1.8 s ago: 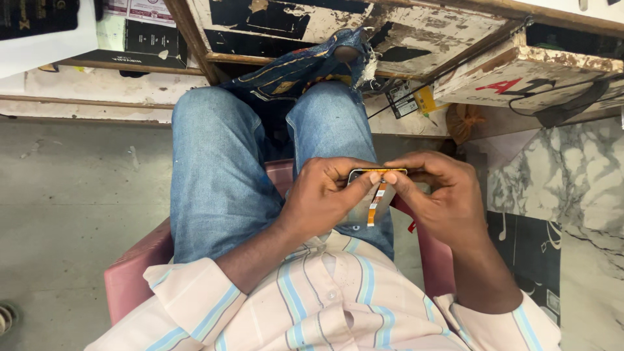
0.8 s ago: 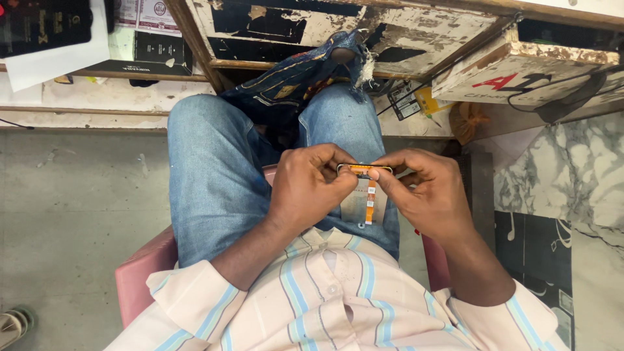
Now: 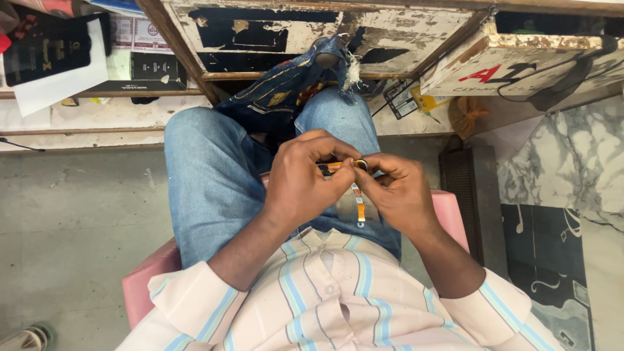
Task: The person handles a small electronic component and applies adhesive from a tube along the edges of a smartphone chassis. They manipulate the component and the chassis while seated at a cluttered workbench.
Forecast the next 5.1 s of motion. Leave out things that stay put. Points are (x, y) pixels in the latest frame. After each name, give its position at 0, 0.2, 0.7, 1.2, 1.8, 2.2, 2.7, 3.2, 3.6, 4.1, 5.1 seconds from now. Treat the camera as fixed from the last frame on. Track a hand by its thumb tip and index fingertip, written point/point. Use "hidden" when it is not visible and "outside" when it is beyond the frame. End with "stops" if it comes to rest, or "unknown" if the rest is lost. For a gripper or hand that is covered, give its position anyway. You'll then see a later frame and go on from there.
phone display with orange flex cable: (353, 197) (353, 196) (348, 195) (334, 189) (329, 191) (332, 192) (326, 183) (329, 187) (325, 185) (328, 175) (366, 175)
left hand: (351, 163)/(354, 155) (352, 164)/(350, 157) (348, 168)/(343, 155) (322, 152)/(315, 151) (308, 140)/(312, 140) (312, 146)/(318, 146) (296, 133)/(300, 137) (299, 143)/(305, 147) (290, 144)/(301, 147) (281, 132)/(293, 136) (289, 132)/(312, 142)
right hand: (355, 172)/(352, 166) (350, 172)/(349, 167) (350, 172)/(347, 163) (326, 182)/(323, 177) (319, 182)/(330, 186) (324, 185)/(322, 179) (332, 181)/(323, 174) (339, 184)/(332, 177) (341, 187)/(333, 174) (354, 180)/(347, 158) (350, 212)/(368, 133)

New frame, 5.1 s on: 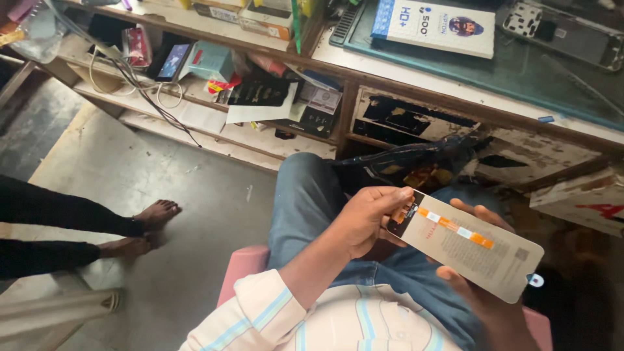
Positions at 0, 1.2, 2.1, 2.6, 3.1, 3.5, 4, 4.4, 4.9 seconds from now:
phone display with orange flex cable: (464, 246) (475, 245) (614, 208) outside (437, 15) (439, 20) outside outside (435, 14)
white and blue screen protector box: (434, 27) (434, 27) (434, 27) (434, 27) (434, 27) (429, 33) outside (434, 9) (424, 36)
left hand: (405, 188)/(419, 203) (411, 187)/(424, 208) (429, 219)/(436, 221) (408, 222)/(414, 227) (401, 227)/(407, 228) stops
right hand: (441, 271)/(476, 211) (459, 275)/(495, 211) (582, 243)/(614, 161) (475, 15)/outside (424, 45)/outside (433, 52)/outside (440, 15)/outside (438, 26)/outside (429, 48)/outside

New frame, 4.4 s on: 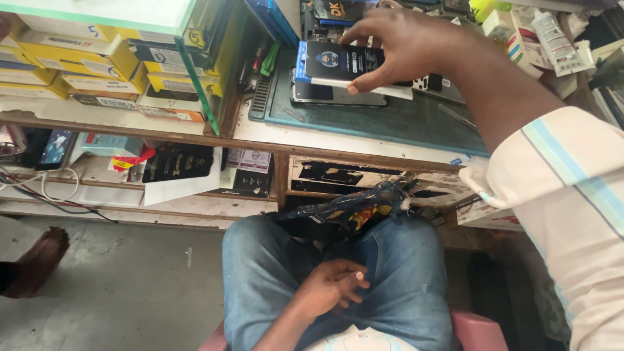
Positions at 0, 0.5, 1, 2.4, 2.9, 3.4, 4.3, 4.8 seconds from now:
phone display with orange flex cable: (355, 63) (351, 80) (351, 80) (459, 272) (404, 290) (411, 306) stops
white and blue screen protector box: (349, 78) (344, 97) (355, 86) stops
left hand: (356, 276)/(363, 272) (358, 275)/(364, 273) (358, 275)/(364, 273) (383, 272)/(394, 241) (410, 262)/(429, 260) (415, 272)/(425, 272) (422, 277)/(429, 281) (422, 280)/(429, 285)
right hand: (357, 95)/(348, 38) (352, 111)/(344, 56) (351, 112)/(342, 55) (516, 285)/(422, 238) (428, 294)/(403, 291) (430, 275)/(432, 262) (432, 272)/(437, 267) (435, 274)/(436, 262)

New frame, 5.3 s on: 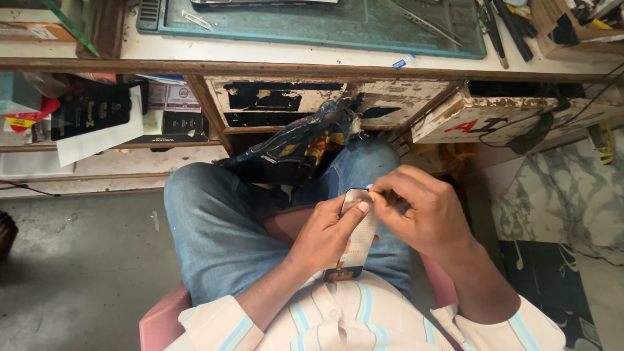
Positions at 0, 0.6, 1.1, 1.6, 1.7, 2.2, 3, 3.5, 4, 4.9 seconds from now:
phone display with orange flex cable: (355, 236) (346, 222) (336, 170) (322, 40) outside outside outside hidden hidden hidden
silver phone chassis with black patch: (247, 1) (247, 1) (247, 1) (247, 1) (247, 1) (247, 1) (247, 1) (247, 1) (247, 1) (314, 142)
left hand: (367, 205)/(376, 212) (343, 184)/(364, 183) (313, 143)/(337, 124) (276, 131)/(287, 93) (281, 142)/(294, 112) (296, 184)/(306, 167) (298, 190)/(306, 177) (293, 201)/(301, 182) (300, 198)/(304, 180) (298, 188)/(269, 107)
right hand: (375, 197)/(378, 188) (412, 194)/(415, 186) (338, 238)/(368, 156) (352, 112)/(353, 4) (344, 65)/outside (302, 10)/outside outside unknown

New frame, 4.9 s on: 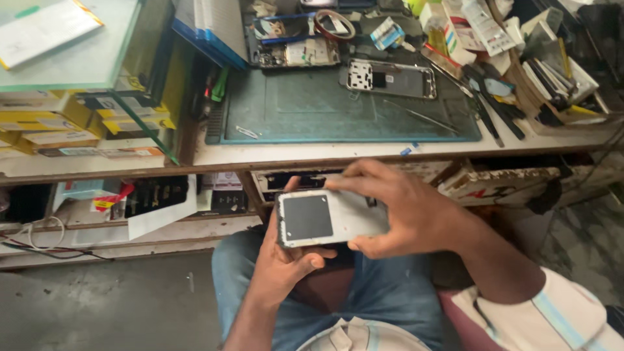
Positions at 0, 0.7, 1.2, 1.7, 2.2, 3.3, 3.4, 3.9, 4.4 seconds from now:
silver phone chassis with black patch: (332, 216) (357, 249) (308, 282) (290, 296) (295, 324) (292, 315) (292, 316) (287, 319) (286, 316)
white adhesive tube: (487, 26) (487, 26) (446, 95) (407, 164) (367, 233) (332, 237) (329, 239) (323, 243) (319, 237)
small white tube cap: hidden hidden hidden hidden (399, 197) (368, 199) (366, 199) (387, 174) (382, 107)
left hand: (321, 257)/(294, 186) (336, 272)/(327, 213) (289, 296)/(300, 230) (253, 283)/(301, 233) (264, 296)/(317, 254) (267, 287)/(315, 250) (267, 287)/(315, 249) (263, 288)/(311, 250) (257, 286)/(307, 247)
right hand: (361, 246)/(329, 180) (466, 111)/(470, 95) (448, 19)/(456, 1) (409, 176)/(413, 156) (367, 227)/(376, 204) (369, 197)/(366, 192) (368, 202)/(364, 195) (384, 178)/(384, 169) (382, 113)/(385, 103)

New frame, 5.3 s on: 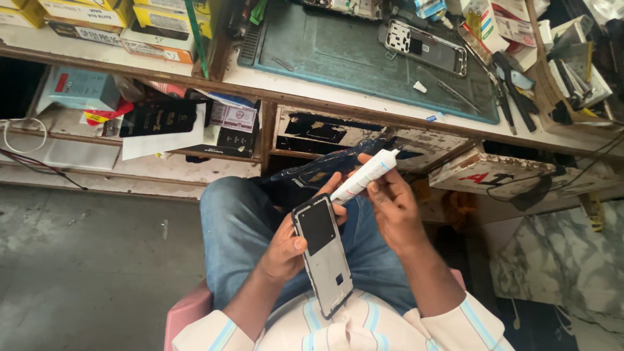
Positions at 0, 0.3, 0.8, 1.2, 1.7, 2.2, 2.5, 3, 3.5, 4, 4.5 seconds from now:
silver phone chassis with black patch: (323, 255) (313, 248) (299, 232) (299, 239) (315, 239) stops
white adhesive tube: (365, 176) (387, 178) (385, 193) (361, 225) (332, 253) (324, 255) stops
left hand: (301, 240)/(342, 203) (285, 230)/(328, 196) (260, 198)/(296, 169) (281, 196)/(328, 192) (300, 198)/(345, 200) (305, 198)/(347, 201) stops
right hand: (373, 182)/(365, 157) (404, 174)/(381, 148) (387, 209)/(385, 175) (375, 242)/(367, 217) (346, 257)/(341, 239) (337, 260)/(332, 241) stops

